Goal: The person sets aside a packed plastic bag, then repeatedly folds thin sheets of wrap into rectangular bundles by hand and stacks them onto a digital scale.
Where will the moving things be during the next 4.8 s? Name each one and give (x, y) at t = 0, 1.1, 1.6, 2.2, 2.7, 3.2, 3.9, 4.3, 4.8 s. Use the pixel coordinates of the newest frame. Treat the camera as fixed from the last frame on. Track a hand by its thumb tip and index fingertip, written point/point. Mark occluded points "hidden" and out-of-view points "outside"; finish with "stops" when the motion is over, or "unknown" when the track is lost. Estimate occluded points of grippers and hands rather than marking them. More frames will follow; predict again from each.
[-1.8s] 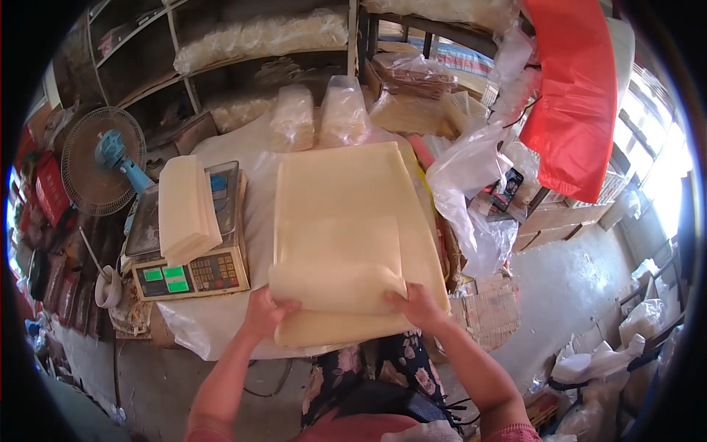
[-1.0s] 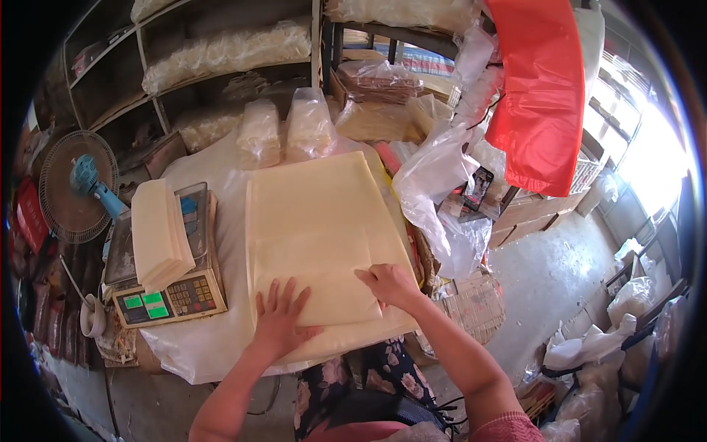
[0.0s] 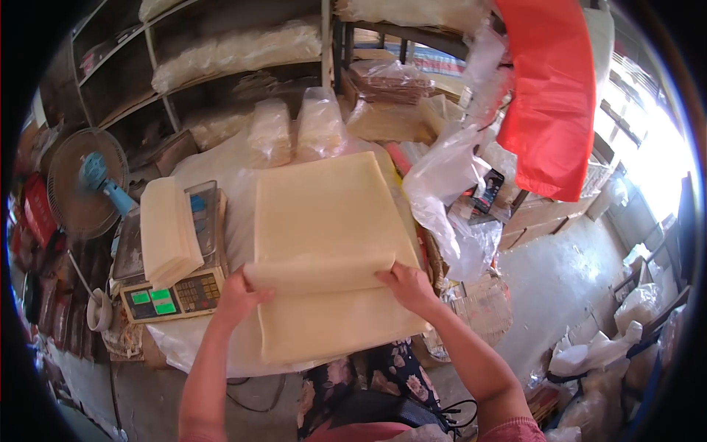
thin pale yellow wrap sheet: (320, 273) (324, 263) (171, 196) (156, 219) (169, 231) (157, 223) stops
left hand: (275, 293)/(270, 279) (302, 270)/(279, 241) (174, 251)/(151, 212) (139, 197)/(123, 185) (183, 213)/(172, 207) (245, 312)/(224, 285) (278, 357)/(259, 320) (276, 354)/(257, 320) (273, 352)/(256, 320)
right hand: (379, 275)/(383, 271) (345, 268)/(354, 241) (334, 316)/(333, 291) (336, 315)/(335, 289) (335, 314)/(335, 288) (336, 316)/(332, 291) (280, 345)/(281, 341) (274, 347)/(275, 338) (271, 347)/(270, 336)

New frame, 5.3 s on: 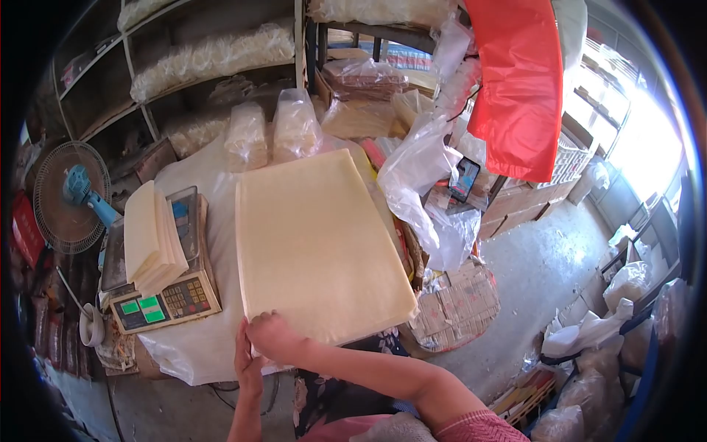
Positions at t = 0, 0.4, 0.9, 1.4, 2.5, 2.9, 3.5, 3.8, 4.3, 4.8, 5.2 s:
thin pale yellow wrap sheet: (317, 249) (317, 246) (318, 229) (321, 206) (306, 270) (302, 246) (301, 249) (308, 256) (299, 289) (305, 280) (304, 279)
left hand: (262, 356)/(246, 321) (279, 342)/(285, 321) (300, 326)/(287, 297) (300, 327)/(287, 297) (238, 315)/(241, 310) (274, 289)/(256, 261) (280, 297)/(273, 270) (286, 324)/(287, 292) (258, 312)/(227, 283) (270, 310)/(252, 286) (304, 324)/(283, 284)
right hand: (258, 341)/(258, 333) (275, 300)/(272, 287) (321, 284)/(305, 271) (325, 221)/(321, 217) (390, 290)/(380, 281) (359, 244)/(372, 242) (331, 288)/(330, 268) (349, 261)/(341, 262) (353, 319)/(332, 305) (350, 280)/(359, 280) (341, 282)/(354, 257)

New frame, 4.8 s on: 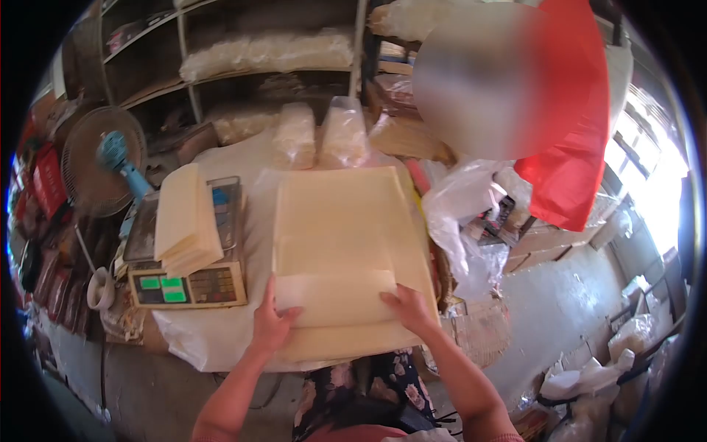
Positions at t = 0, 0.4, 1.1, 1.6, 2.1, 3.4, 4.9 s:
thin pale yellow wrap sheet: (334, 287) (337, 286) (336, 278) (343, 270) (337, 273) (340, 272) (181, 211)
left hand: (301, 312)/(286, 286) (330, 331)/(316, 289) (289, 291)/(282, 270) (313, 271)/(301, 248) (315, 275)/(304, 252) (309, 273)/(304, 251) (161, 215)/(154, 197)
right hand: (382, 296)/(390, 296) (374, 296)/(389, 274) (390, 289)/(395, 285) (384, 266)/(399, 274) (363, 272)/(369, 246) (363, 272)/(369, 249) (369, 313)/(364, 300)

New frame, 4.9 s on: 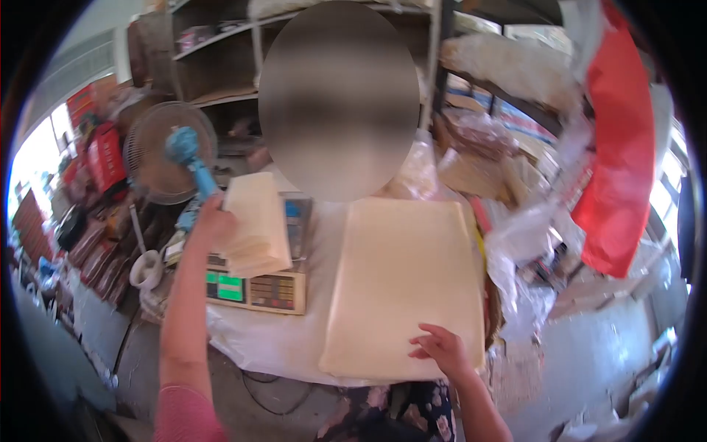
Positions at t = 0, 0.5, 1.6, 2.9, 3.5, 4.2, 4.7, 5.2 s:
thin pale yellow wrap sheet: (405, 285) (405, 285) (408, 290) (411, 309) (392, 337) (402, 296) (401, 292) (406, 300)
left hand: (232, 216)/(226, 197) (276, 225)/(271, 210) (336, 368)/(333, 333) (343, 336)/(346, 323) (328, 335)/(336, 335) (356, 317)/(353, 285) (374, 339)/(372, 306) (337, 325)/(346, 317)
right hand: (423, 340)/(419, 327) (419, 343)/(414, 334) (364, 347)/(367, 341) (419, 397)/(409, 375) (471, 361)/(459, 353) (461, 325)/(471, 327) (450, 319)/(465, 291) (398, 332)/(400, 305)

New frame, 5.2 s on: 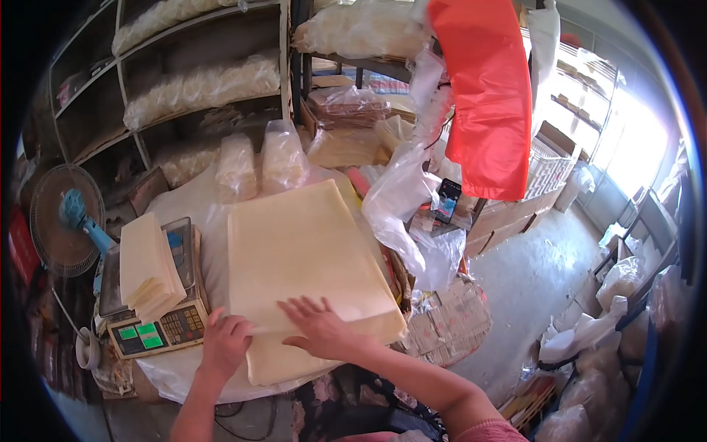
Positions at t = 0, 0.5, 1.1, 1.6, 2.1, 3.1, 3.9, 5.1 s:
thin pale yellow wrap sheet: (307, 290) (300, 312) (298, 300) (292, 286) (297, 284) (127, 237) (150, 262) (140, 255)
left hand: (245, 337)/(248, 327) (254, 346)/(249, 337) (288, 343)/(271, 306) (249, 298)/(237, 285) (281, 293)/(264, 272) (121, 268)/(110, 239) (163, 271)/(153, 252) (272, 380)/(242, 346)
right hand: (300, 324)/(293, 298) (343, 344)/(332, 329) (323, 318)/(323, 272) (338, 283)/(352, 283) (314, 281)/(317, 254) (307, 339)/(302, 317) outside/(199, 429) (285, 360)/(281, 355)

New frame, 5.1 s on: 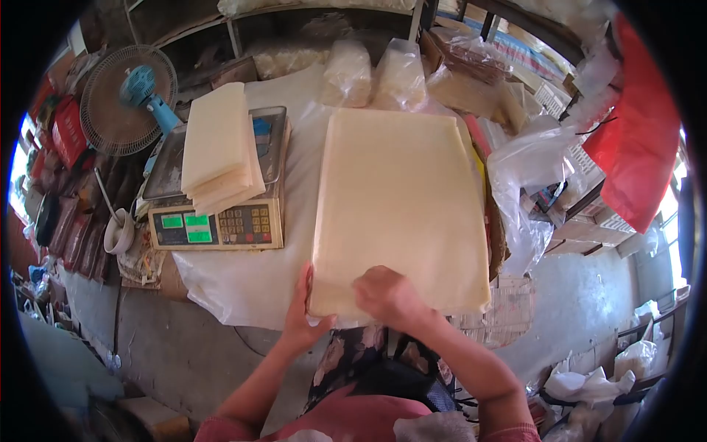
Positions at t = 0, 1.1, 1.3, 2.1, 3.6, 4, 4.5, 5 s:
thin pale yellow wrap sheet: (398, 210) (431, 118) (418, 165) (395, 242) (389, 224) (390, 223) (367, 235) (379, 230)
left hand: (336, 317)/(315, 269) (368, 292)/(376, 264) (365, 295)/(364, 270) (322, 271)/(330, 263) (356, 278)/(350, 243) (313, 266)/(322, 251) (303, 249)/(288, 222) (346, 263)/(336, 221)
right hand: (362, 298)/(360, 291) (493, 188)/(486, 157) (480, 267)/(480, 227) (483, 322)/(476, 307) (453, 247)/(464, 220) (420, 262)/(430, 234) (428, 296)/(420, 277) (432, 262)/(444, 248)

